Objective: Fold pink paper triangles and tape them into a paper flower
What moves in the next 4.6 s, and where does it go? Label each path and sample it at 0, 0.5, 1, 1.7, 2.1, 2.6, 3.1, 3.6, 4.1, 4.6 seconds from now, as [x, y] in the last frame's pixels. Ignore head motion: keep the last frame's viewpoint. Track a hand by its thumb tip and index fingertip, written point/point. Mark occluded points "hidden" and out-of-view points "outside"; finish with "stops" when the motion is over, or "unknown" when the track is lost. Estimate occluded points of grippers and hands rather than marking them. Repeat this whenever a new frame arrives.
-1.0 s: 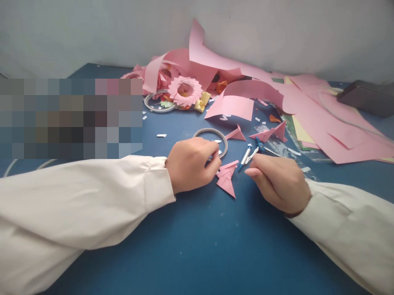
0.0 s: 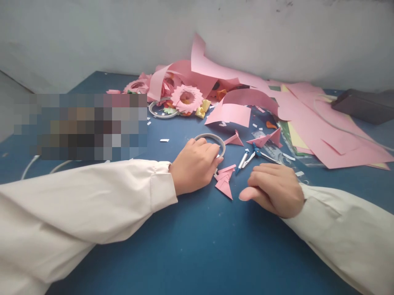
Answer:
thin tape roll: [208, 148] hidden hidden [194, 151] stops
left hand: [221, 158]/[212, 161] [217, 153]/[212, 155] [220, 158]/[215, 159] [227, 161]/[226, 164] [234, 176]/[236, 177] [234, 175]/[232, 176] [234, 172]/[224, 175] [229, 166]/[233, 166] [221, 147]/[225, 150] [187, 188]/[165, 182]
right hand: [235, 196]/[253, 194] [239, 187]/[242, 189] [234, 184]/[236, 185] [244, 176]/[242, 178] [245, 176]/[244, 177] [245, 179]/[232, 175] [244, 182]/[232, 175] [238, 196]/[220, 177] [238, 179]/[231, 175] [248, 186]/[252, 196]

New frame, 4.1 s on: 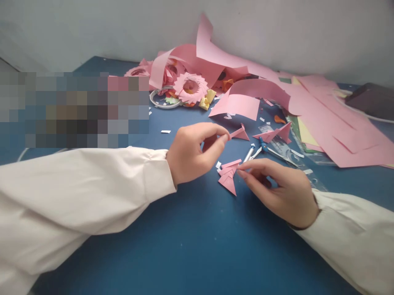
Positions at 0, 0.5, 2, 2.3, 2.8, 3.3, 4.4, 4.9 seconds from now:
thin tape roll: [197, 142] [197, 142] [230, 146] [226, 144] [224, 141] [227, 147] [225, 116] [211, 134]
small piece of tape: hidden hidden hidden hidden hidden hidden [249, 210] [241, 177]
left hand: [227, 139]/[230, 143] [188, 181]/[165, 175] [235, 161]/[227, 163] [229, 157]/[227, 161] [234, 155]/[225, 164] [238, 173]/[230, 177] [231, 122]/[202, 144] [225, 142]/[218, 139]
right hand: [243, 174]/[236, 170] [254, 181]/[259, 192] [260, 143]/[257, 145] [258, 146]/[256, 139] [250, 168]/[239, 145] [250, 168]/[248, 171] [253, 206]/[250, 214] [261, 215]/[242, 180]

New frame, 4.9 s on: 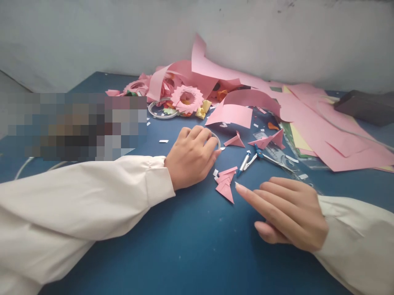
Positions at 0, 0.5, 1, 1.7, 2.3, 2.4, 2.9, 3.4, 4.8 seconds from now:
small piece of tape: [237, 184] [230, 154] [227, 159] [226, 161] [227, 156] [228, 156] [228, 156] [228, 157] [228, 164]
left hand: [221, 151]/[214, 147] [232, 161]/[231, 175] [228, 159]/[230, 172] [225, 161]/[230, 172] [229, 159]/[225, 173] [228, 159]/[225, 172] [212, 162]/[224, 156] [220, 156]/[227, 161] [231, 158]/[226, 168]
right hand: [257, 223]/[238, 188] [257, 179]/[232, 154] [257, 167]/[225, 160] [257, 167]/[225, 160] [258, 165]/[226, 157] [259, 165]/[228, 155] [258, 162]/[227, 157] [257, 162]/[227, 157] [235, 190]/[228, 168]

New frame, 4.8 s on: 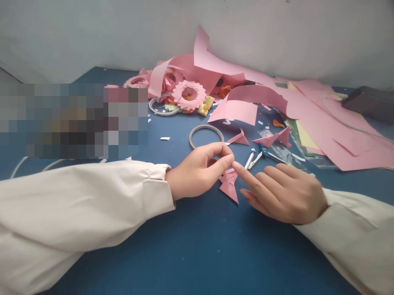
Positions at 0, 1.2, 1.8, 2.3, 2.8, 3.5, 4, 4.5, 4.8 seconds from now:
small piece of tape: [233, 163] [238, 168] [241, 168] stops
left hand: [237, 156]/[231, 167] [237, 160]/[235, 170] [243, 168]/[242, 172] [245, 170]/[242, 173] [236, 169]/[232, 175] [236, 170]/[237, 171] [236, 165]/[236, 168] [236, 170]/[239, 172] [236, 169]/[240, 172]
right hand: [241, 190]/[233, 167] [245, 196]/[234, 179] [242, 176]/[243, 168] [249, 174]/[246, 173] [254, 173]/[246, 176] [252, 173]/[243, 174] [249, 172]/[249, 165] [248, 174]/[245, 171] [248, 172]/[245, 171]

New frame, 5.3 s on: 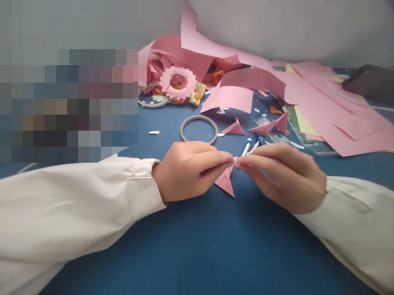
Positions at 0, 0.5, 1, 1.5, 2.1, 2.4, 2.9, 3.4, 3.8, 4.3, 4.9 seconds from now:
left hand: [230, 164]/[234, 165] [226, 162]/[229, 162] [223, 166]/[222, 171] [224, 167]/[222, 170] [222, 177]/[218, 178] [219, 179]/[219, 176] [227, 185]/[225, 171] [225, 184]/[224, 172] [224, 185]/[217, 182] [222, 184]/[219, 175] [223, 182]/[208, 187]
right hand: [244, 166]/[239, 164] [251, 169]/[246, 170] [244, 184]/[240, 179] [237, 181]/[238, 179] [235, 184]/[231, 175] [238, 178]/[230, 171] [240, 178]/[230, 172] [245, 174]/[234, 165] [240, 175]/[232, 170] [240, 176]/[239, 174] [237, 180]/[234, 172]

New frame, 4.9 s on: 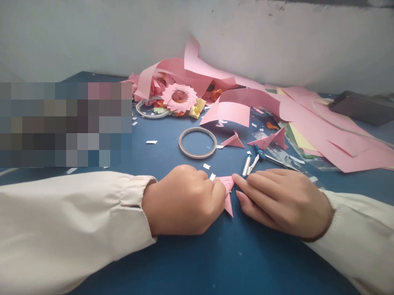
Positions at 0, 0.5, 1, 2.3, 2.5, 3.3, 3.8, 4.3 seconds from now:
joined pink paper triangles: [227, 192] [228, 193] [228, 192] [245, 179] [227, 171] [230, 193] [225, 197] [218, 193]
folded pink paper triangle: [262, 143] [262, 143] [262, 143] [259, 143] [255, 144] [263, 140] [262, 146] [259, 152]
blue and white pen: [246, 166] [246, 166] [246, 166] [246, 166] [262, 179] [259, 178] stops
left hand: [224, 197]/[207, 203] [221, 197]/[206, 203] [220, 197]/[205, 203] [232, 199]/[243, 188] [229, 194]/[241, 190] [235, 208]/[228, 202] [242, 216]/[235, 184] [237, 217]/[205, 194]
right hand: [239, 194]/[236, 186] [239, 198]/[237, 194] [237, 197]/[232, 187] [255, 143]/[260, 142] [252, 144]/[255, 139] [254, 149]/[266, 154] [261, 153]/[257, 143] [248, 157]/[246, 152]

